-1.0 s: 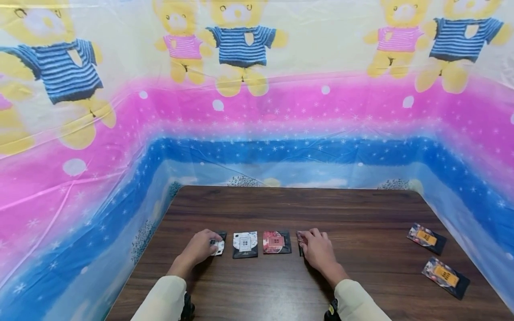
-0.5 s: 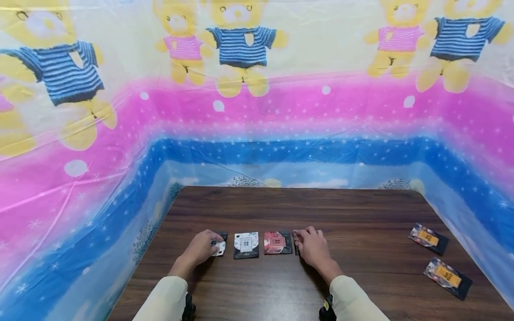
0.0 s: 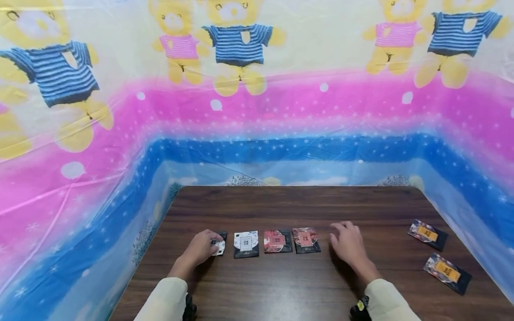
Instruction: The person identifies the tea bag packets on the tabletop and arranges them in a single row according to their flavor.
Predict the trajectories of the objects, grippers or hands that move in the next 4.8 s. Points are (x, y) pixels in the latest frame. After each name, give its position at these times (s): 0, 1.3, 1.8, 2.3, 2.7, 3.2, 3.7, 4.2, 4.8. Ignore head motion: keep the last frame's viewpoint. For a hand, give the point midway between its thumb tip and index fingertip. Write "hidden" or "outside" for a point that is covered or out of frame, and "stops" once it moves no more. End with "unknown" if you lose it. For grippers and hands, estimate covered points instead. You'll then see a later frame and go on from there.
orange and black tea bag packet: (447, 273) hidden (442, 271) (426, 263) (416, 259) (404, 254) (395, 250) (386, 247) (374, 244)

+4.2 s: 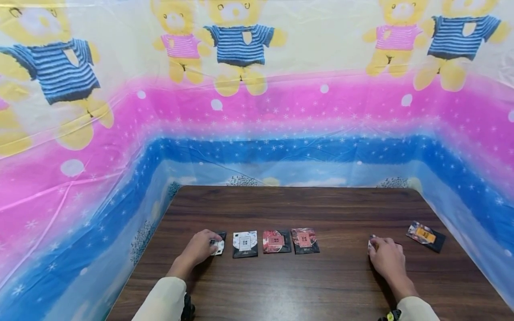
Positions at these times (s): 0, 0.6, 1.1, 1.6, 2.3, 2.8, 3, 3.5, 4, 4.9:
orange and black tea bag packet: (385, 248) (372, 245) (360, 242) (348, 241) (336, 240) stops
right hand: (360, 240) (348, 238) (337, 237) (326, 235) (316, 235) (321, 232) (337, 226) (402, 222) (407, 227) (401, 228)

